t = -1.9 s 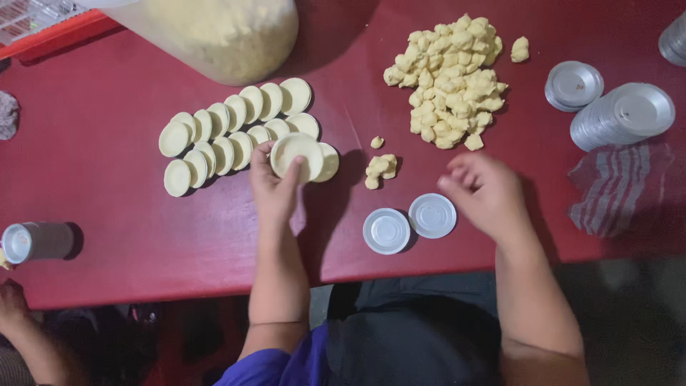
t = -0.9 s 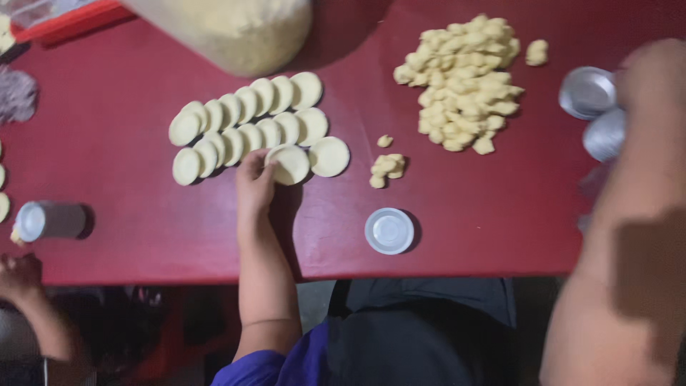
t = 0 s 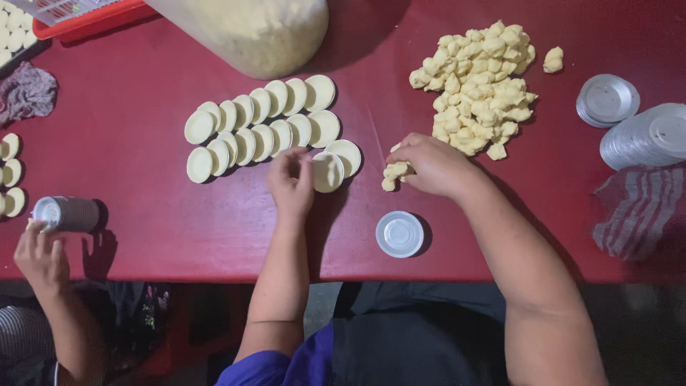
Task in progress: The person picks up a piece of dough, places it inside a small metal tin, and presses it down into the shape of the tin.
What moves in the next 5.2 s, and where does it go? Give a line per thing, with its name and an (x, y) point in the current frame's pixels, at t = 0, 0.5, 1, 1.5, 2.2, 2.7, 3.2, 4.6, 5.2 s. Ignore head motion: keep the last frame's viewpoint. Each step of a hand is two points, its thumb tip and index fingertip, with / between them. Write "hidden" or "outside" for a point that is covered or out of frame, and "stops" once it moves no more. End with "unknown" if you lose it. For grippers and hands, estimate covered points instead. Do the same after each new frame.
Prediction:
small metal tin: (399, 234) (399, 234) (399, 234) (404, 208) (422, 138) (429, 149) (420, 162) (424, 176) (423, 180)
piece of dough: hidden (421, 172) (455, 150) (441, 148) (419, 145) (425, 155) (423, 164) (423, 176) (423, 181)
left hand: (307, 157)/(307, 151) (412, 183)/(411, 166) (414, 206)/(419, 187) (402, 196)/(407, 190) (422, 165)/(418, 141) (425, 170)/(426, 149) (409, 155)/(410, 150) (429, 177)/(427, 166) (430, 180)/(428, 166)
right hand: (409, 181)/(393, 164) (410, 187)/(411, 168) (440, 150)/(435, 145) (445, 143)/(441, 164) (419, 154)/(426, 139) (415, 158)/(436, 141) (428, 148)/(443, 173) (427, 159)/(446, 166) (430, 162)/(455, 175)

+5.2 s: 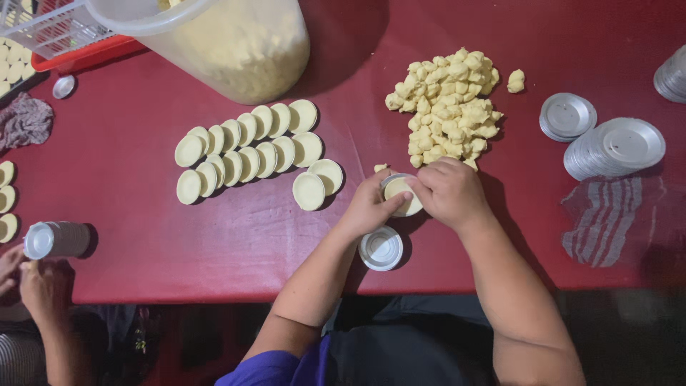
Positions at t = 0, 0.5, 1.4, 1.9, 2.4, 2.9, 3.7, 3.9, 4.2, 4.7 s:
small metal tin: (402, 195) (403, 196) (405, 199) (407, 199) (409, 207) (375, 198) (296, 202) stops
piece of dough: (401, 196) (404, 198) (406, 202) (407, 200) (409, 207) (375, 198) (296, 202) stops
piece of dough: hidden hidden hidden hidden hidden hidden (408, 185) (410, 194) (425, 175) (412, 177)
small scrap of dough: (381, 167) (381, 167) (381, 167) (381, 167) (381, 167) (381, 167) (381, 167) (381, 167) (380, 168) (398, 173)
left hand: (410, 196)/(407, 182) (408, 199)/(403, 185) (409, 201)/(408, 187) (410, 201)/(404, 187) (408, 212)/(408, 196) (372, 202)/(373, 178) (370, 202)/(360, 172) (396, 212)/(397, 194) (376, 180)/(374, 173) (402, 179)/(406, 176)
right hand: (406, 178)/(431, 190) (409, 181)/(432, 191) (407, 180)/(430, 190) (411, 179)/(434, 191) (407, 188)/(431, 194) (401, 198)/(400, 156) (402, 193)/(402, 176) (404, 204)/(397, 189) (407, 179)/(405, 171) (403, 182)/(398, 167)

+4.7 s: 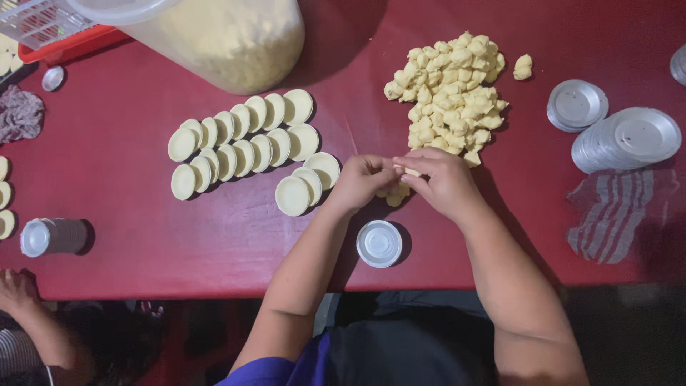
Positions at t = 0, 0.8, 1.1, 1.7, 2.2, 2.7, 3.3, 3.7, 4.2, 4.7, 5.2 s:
small metal tin: (378, 243) (378, 243) (378, 243) (397, 207) (406, 150) (412, 159) (394, 167) (398, 183) stops
piece of dough: (411, 170) (428, 167) (422, 165) (410, 162) (399, 159) (406, 162) (392, 167) (397, 183) (399, 188) stops
small scrap of dough: (397, 167) (379, 163) (399, 173) (399, 173) hidden hidden hidden hidden hidden hidden hidden
left hand: (400, 173)/(405, 169) (385, 163)/(386, 156) (396, 187)/(389, 183) (390, 194)/(386, 197) (407, 174)/(402, 153) (415, 176)/(408, 148) (401, 164)/(395, 160) (411, 185)/(402, 176) (408, 193)/(405, 178) stops
right hand: (402, 176)/(396, 160) (423, 170)/(419, 164) (449, 139)/(442, 135) (475, 136)/(461, 140) (403, 170)/(409, 153) (399, 161)/(416, 146) (413, 155)/(422, 180) (397, 178)/(418, 174) (405, 170)/(421, 176) (402, 169)/(428, 180) (403, 173)/(425, 180)

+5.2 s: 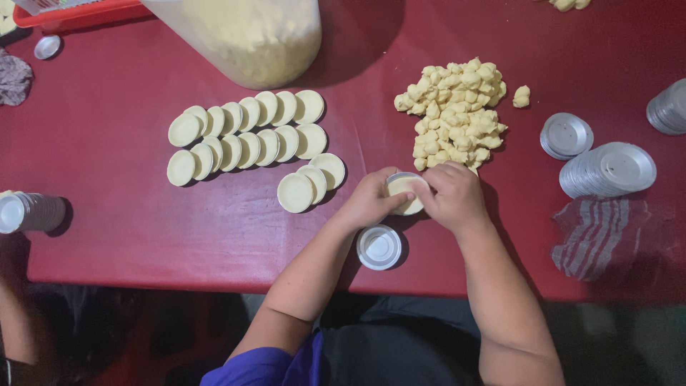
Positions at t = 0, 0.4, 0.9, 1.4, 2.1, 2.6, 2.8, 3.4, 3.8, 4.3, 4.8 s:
small metal tin: (405, 193) (404, 194) (405, 196) (403, 196) (405, 206) (405, 192) (381, 170) (275, 208) stops
piece of dough: (404, 195) (404, 196) (405, 198) (403, 198) (405, 206) (405, 192) (381, 170) (275, 208) stops
piece of dough: hidden hidden hidden hidden hidden hidden hidden hidden (418, 197) (418, 187) (412, 182)
left hand: (410, 198)/(408, 186) (408, 200)/(407, 184) (408, 201)/(406, 188) (406, 199)/(406, 180) (406, 208)/(411, 195) (405, 191)/(410, 182) (376, 170)/(374, 154) (273, 208)/(262, 195) (294, 183)/(286, 167) (412, 205)/(414, 177) (399, 204)/(393, 182)
right hand: (411, 179)/(430, 188) (409, 180)/(429, 190) (408, 180)/(431, 190) (407, 183)/(431, 191) (403, 191)/(426, 197) (422, 183)/(418, 176) (430, 170)/(432, 165) (397, 206)/(402, 192) (413, 210)/(409, 193) (409, 197)/(410, 181) (404, 183)/(403, 176)

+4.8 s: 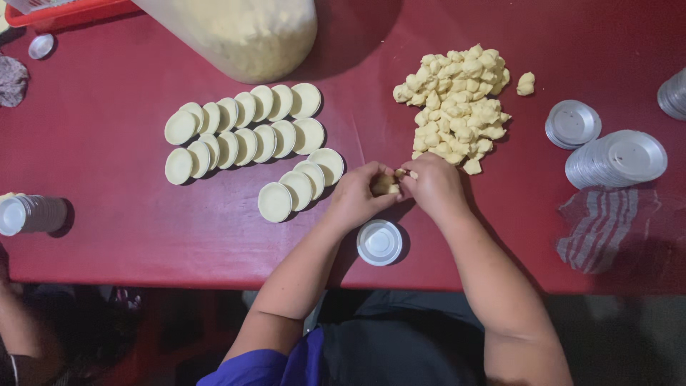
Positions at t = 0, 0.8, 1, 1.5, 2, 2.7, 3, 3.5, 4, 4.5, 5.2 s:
small metal tin: (379, 242) (379, 242) (379, 242) (393, 187) (399, 160) (395, 171) (389, 171) (395, 185) (398, 190) stops
piece of dough: (413, 175) (444, 164) (445, 165) (419, 165) (394, 164) (393, 175) (389, 173) (393, 185) (397, 189) (398, 191) (399, 197)
left hand: (398, 198)/(392, 175) (409, 190)/(403, 178) (407, 223)/(403, 208) (379, 183)/(381, 171) (400, 183)/(396, 159) (395, 181)/(389, 163) (384, 169)/(383, 159) (400, 187)/(394, 175) (402, 192)/(398, 179) (402, 192)/(401, 178) (401, 198)/(399, 180)
right hand: (404, 176)/(403, 169) (430, 164)/(430, 160) (429, 155)/(432, 155) (439, 152)/(441, 167) (398, 175)/(402, 161) (389, 172)/(402, 172) (408, 161)/(412, 187) (393, 177)/(410, 171) (394, 178)/(416, 177) (395, 179)/(417, 180) (398, 177)/(426, 190)

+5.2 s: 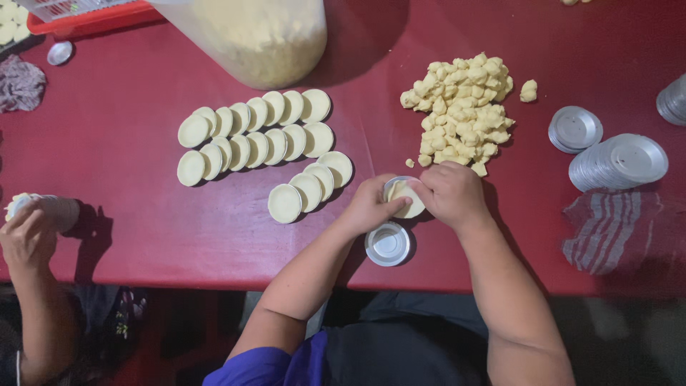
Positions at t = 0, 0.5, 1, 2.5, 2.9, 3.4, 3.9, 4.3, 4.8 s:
small metal tin: (405, 197) (403, 198) (406, 201) (405, 187) (460, 166) (391, 198) (266, 207) (271, 213) (273, 213)
piece of dough: (406, 199) (404, 200) (407, 202) (406, 188) (460, 166) (391, 198) (266, 207) (271, 213) (273, 213)
piece of dough: hidden hidden hidden hidden (402, 194) (402, 192) (402, 190) (428, 160) (453, 153)
left hand: (408, 201)/(407, 184) (409, 200)/(409, 185) (409, 204)/(408, 187) (406, 202)/(401, 182) (388, 235)/(390, 221) (384, 194)/(387, 182) (258, 207)/(253, 193) (260, 204)/(248, 187) (372, 220)/(373, 193)
right hand: (406, 179)/(433, 193) (405, 185)/(428, 191) (403, 187)/(426, 190) (417, 179)/(422, 171) (472, 155)/(476, 144) (400, 192)/(405, 175) (397, 196)/(397, 184) (421, 166)/(424, 153) (441, 158)/(445, 146)

